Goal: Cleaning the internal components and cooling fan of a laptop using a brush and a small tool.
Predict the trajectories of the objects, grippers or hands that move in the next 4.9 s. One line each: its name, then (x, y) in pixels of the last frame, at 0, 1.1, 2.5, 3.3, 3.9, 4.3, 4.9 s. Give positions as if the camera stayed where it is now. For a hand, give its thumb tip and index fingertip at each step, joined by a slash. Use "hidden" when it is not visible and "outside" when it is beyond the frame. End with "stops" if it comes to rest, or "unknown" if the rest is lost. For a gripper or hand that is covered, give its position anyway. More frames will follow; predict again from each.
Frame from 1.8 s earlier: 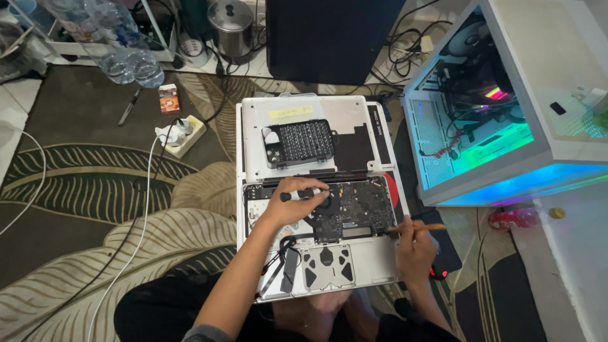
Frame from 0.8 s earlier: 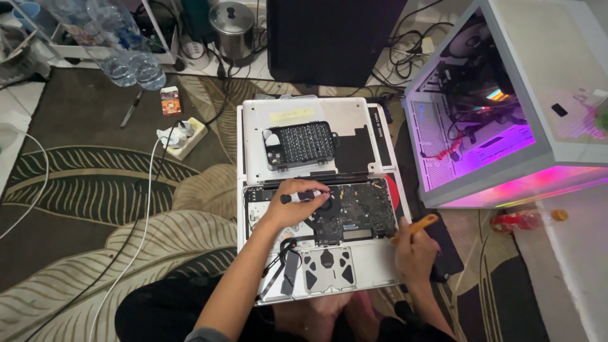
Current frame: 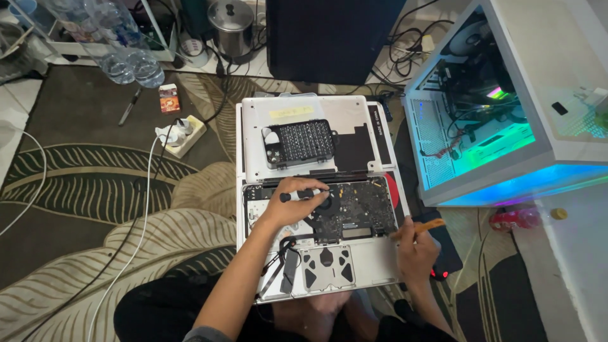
orange-handled brush: (418, 228) (413, 229) (414, 228) (413, 225) (402, 223) (400, 217) (396, 214)
black and silver screwdriver: (304, 195) (304, 194) (304, 195) (303, 194) (331, 203) stops
left hand: (323, 196)/(327, 188) (324, 196)/(328, 188) (324, 196)/(327, 189) (323, 196)/(327, 188) (356, 210)/(360, 202) stops
right hand: (409, 221)/(399, 234) (402, 222)/(397, 236) (403, 221)/(396, 234) (401, 219)/(396, 228) (391, 220)/(390, 235) (388, 208)/(384, 217) (385, 207)/(382, 220)

